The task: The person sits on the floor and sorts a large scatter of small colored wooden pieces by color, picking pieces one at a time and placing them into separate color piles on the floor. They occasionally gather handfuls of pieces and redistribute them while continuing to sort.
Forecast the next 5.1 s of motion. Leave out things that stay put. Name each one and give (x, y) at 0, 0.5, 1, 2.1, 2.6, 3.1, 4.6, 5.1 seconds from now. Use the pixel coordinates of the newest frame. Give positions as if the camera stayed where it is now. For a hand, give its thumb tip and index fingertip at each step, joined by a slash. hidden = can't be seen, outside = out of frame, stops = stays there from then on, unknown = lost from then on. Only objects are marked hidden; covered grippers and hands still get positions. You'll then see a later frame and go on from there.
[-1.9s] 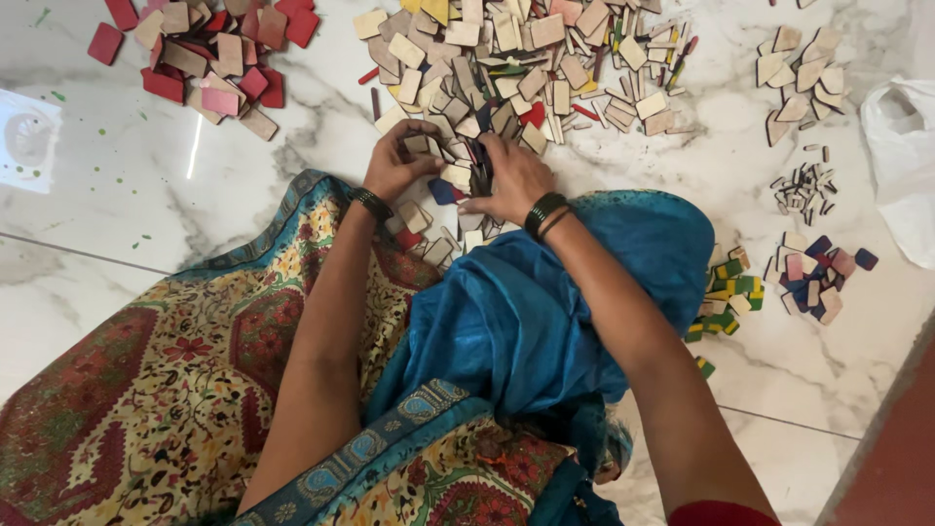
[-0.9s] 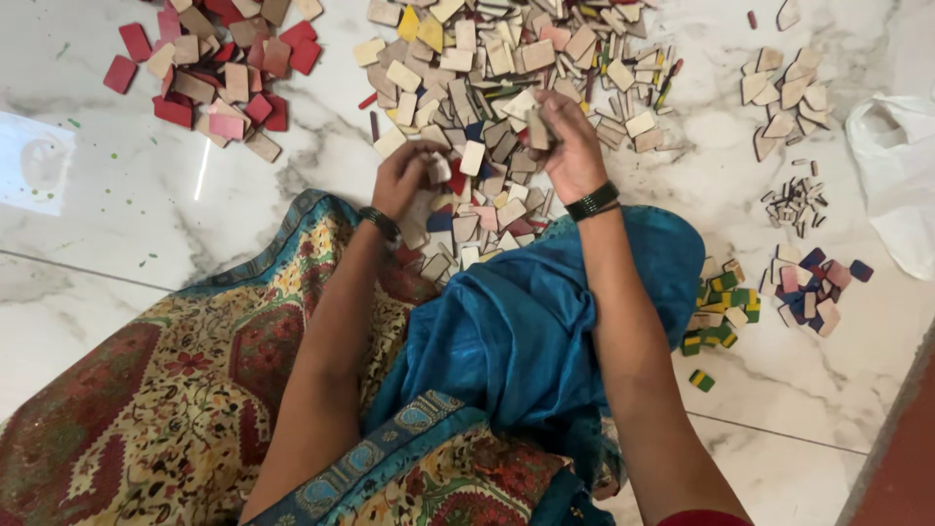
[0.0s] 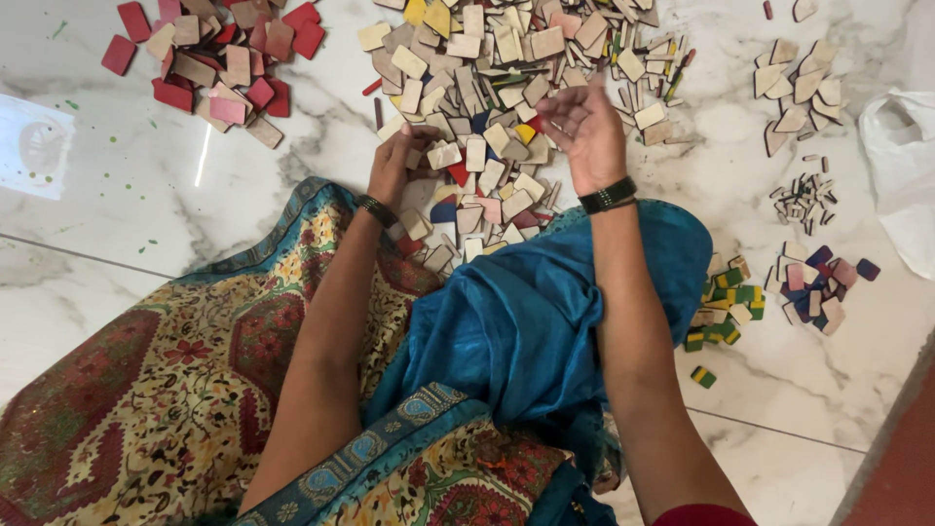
cream wooden tile: (444, 155) (440, 154) (438, 142) (412, 133) hidden hidden hidden hidden
green and yellow wooden tile: hidden hidden hidden hidden (506, 129) (543, 161) hidden (603, 103)
left hand: (403, 123)/(435, 131) (405, 121)/(439, 131) (416, 127)/(436, 126) (428, 160)/(419, 113) (487, 174)/(498, 110) (521, 205)/(543, 130) (517, 176)/(499, 108) (456, 131)/(424, 71)
right hand: (592, 82)/(563, 101) (535, 138)/(519, 115) (508, 142)/(499, 122) (540, 161)/(552, 162) (547, 144)/(539, 127) (563, 118)/(536, 111) (541, 151)/(543, 106) (621, 107)/(618, 78)

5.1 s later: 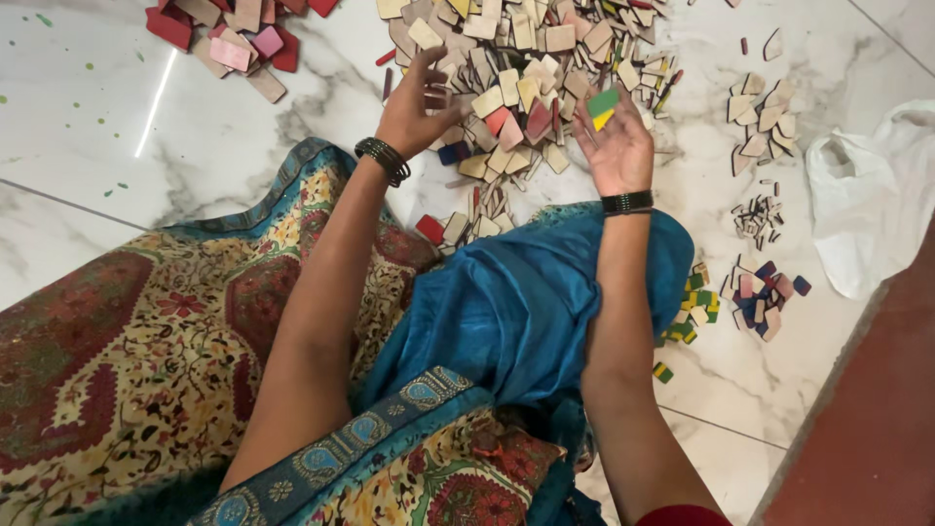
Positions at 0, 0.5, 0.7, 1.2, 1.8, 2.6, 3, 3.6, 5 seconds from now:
green and yellow wooden tile: (602, 108) (572, 124) (560, 113) (561, 101) (471, 114) (481, 114) (499, 114) (501, 110) (464, 143)
dark blue wooden tile: hidden (408, 91) (415, 96) (417, 101) (427, 110) (438, 120) stops
left hand: (464, 114)/(440, 50) (411, 117)/(388, 70) (425, 128)/(406, 73) (440, 137)/(424, 91) (459, 152)/(446, 112) (461, 149)/(448, 81) (374, 21)/outside (374, 38)/outside (446, 83)/(443, 74)
right hand: (619, 113)/(617, 87) (570, 132)/(571, 112) (556, 129)/(554, 93) (555, 118)/(567, 76) (477, 144)/(486, 106) (492, 132)/(487, 106) (487, 132)/(501, 104) (492, 123)/(506, 96) (563, 96)/(554, 76)

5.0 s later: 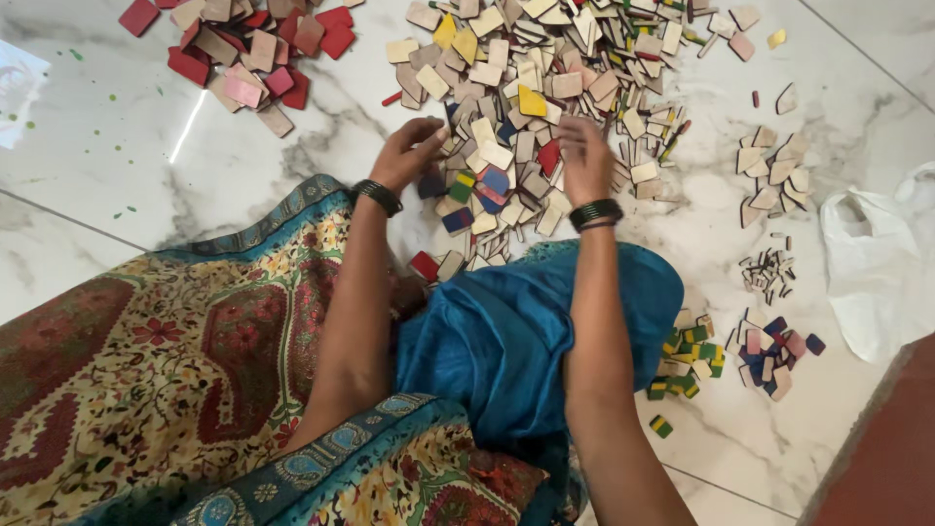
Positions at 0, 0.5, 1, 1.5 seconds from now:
green and yellow wooden tile: (463, 186) (467, 174) (431, 158) (428, 156)
left hand: (446, 128)/(446, 119) (482, 187)/(464, 149) (442, 163)/(445, 151) (440, 161)/(439, 128)
right hand: (565, 144)/(556, 125) (550, 160)/(557, 134) (549, 161)/(553, 131) (521, 158)/(513, 124)

